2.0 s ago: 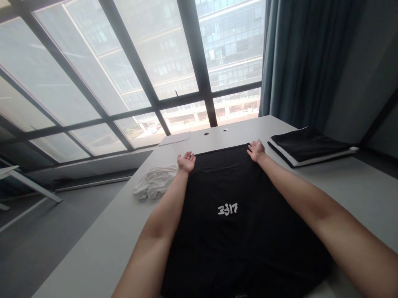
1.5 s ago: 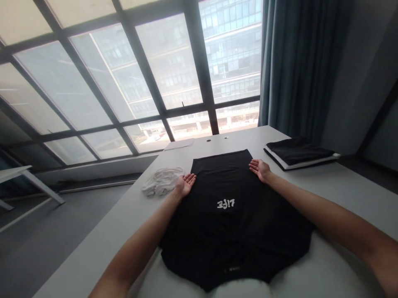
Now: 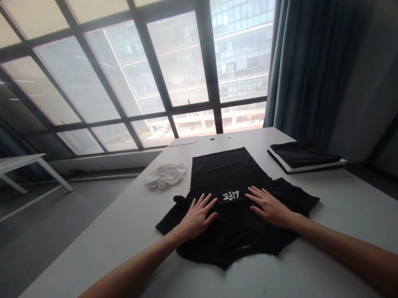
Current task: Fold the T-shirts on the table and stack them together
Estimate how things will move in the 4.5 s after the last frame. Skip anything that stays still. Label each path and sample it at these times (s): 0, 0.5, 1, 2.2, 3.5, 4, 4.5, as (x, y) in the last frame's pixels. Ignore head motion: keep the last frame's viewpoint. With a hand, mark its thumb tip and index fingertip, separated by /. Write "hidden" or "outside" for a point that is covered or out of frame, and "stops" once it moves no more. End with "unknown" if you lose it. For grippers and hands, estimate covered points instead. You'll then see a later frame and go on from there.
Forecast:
left hand: (217, 212)/(218, 198) (214, 195)/(213, 185) (220, 163)/(218, 162) (193, 157)/(197, 155) (195, 164)/(198, 162) (180, 205)/(183, 193) (195, 224)/(199, 204)
right hand: (251, 207)/(244, 194) (253, 210)/(249, 196) (242, 176)/(241, 170) (262, 148)/(256, 147) (255, 157)/(254, 156) (218, 198)/(213, 199) (214, 221)/(203, 212)

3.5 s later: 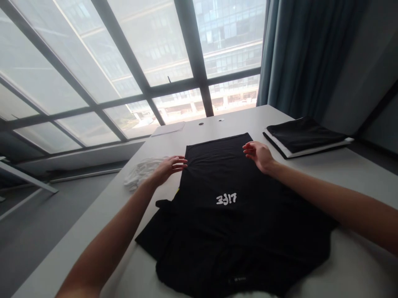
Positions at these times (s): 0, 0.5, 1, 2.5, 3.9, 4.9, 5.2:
left hand: (179, 159)/(183, 156) (163, 212)/(166, 197) (183, 233)/(186, 208) (186, 142)/(191, 141) (209, 216)/(215, 201) (202, 147)/(205, 144) (192, 144)/(196, 140)
right hand: (250, 144)/(248, 144) (207, 201)/(202, 203) (205, 226)/(191, 217) (209, 207)/(206, 211) (242, 142)/(234, 144) (231, 138)/(223, 139) (251, 129)/(241, 129)

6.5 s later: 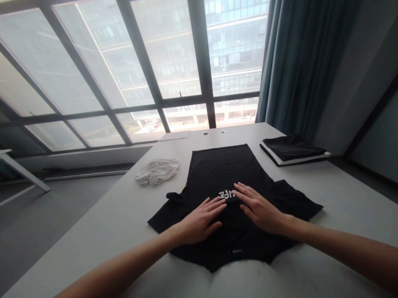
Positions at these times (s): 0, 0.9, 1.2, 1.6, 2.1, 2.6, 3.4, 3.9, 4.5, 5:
left hand: (220, 226)/(229, 207) (231, 227)/(232, 205) (235, 212)/(237, 196) (237, 214)/(237, 196) stops
right hand: (242, 207)/(231, 193) (240, 229)/(233, 209) (238, 216)/(231, 202) (237, 206)/(235, 192) (237, 209)/(233, 194) (239, 207)/(237, 191) stops

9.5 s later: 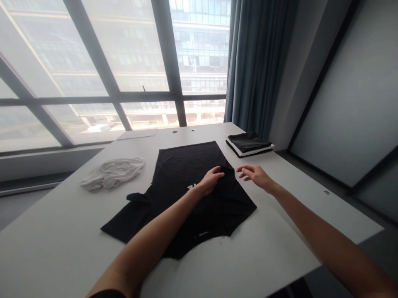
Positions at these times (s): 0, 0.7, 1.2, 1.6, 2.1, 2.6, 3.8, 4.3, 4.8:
left hand: (226, 173)/(222, 167) (234, 185)/(239, 184) (239, 200)/(247, 199) (230, 185)/(228, 175) (240, 205)/(244, 202) (236, 202)/(237, 203) (239, 193)/(242, 184) (259, 229)/(259, 202) (244, 193)/(245, 183)
right hand: (241, 170)/(236, 171) (237, 173)/(231, 169) (232, 164)/(230, 162) (229, 168)/(228, 165) (229, 169)/(228, 165) (229, 169)/(228, 166) (229, 169)/(228, 166) (229, 169)/(228, 166) (231, 162)/(228, 163)

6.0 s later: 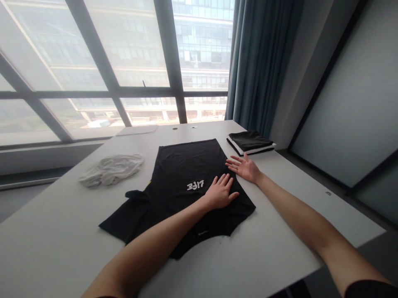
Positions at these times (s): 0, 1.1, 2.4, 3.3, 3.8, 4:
black T-shirt with white LIFE print: (195, 186) (195, 186) (195, 186) (196, 189) (190, 193) (192, 193)
left hand: (239, 194)/(233, 179) (256, 229)/(265, 206) (195, 176)/(201, 174) (110, 222)/(106, 223) (159, 203)/(165, 196) (168, 217)/(176, 204)
right hand: (244, 152)/(231, 157) (243, 153)/(230, 157) (217, 162)/(212, 165) (134, 204)/(131, 205) (150, 178)/(153, 182) (159, 187)/(157, 180)

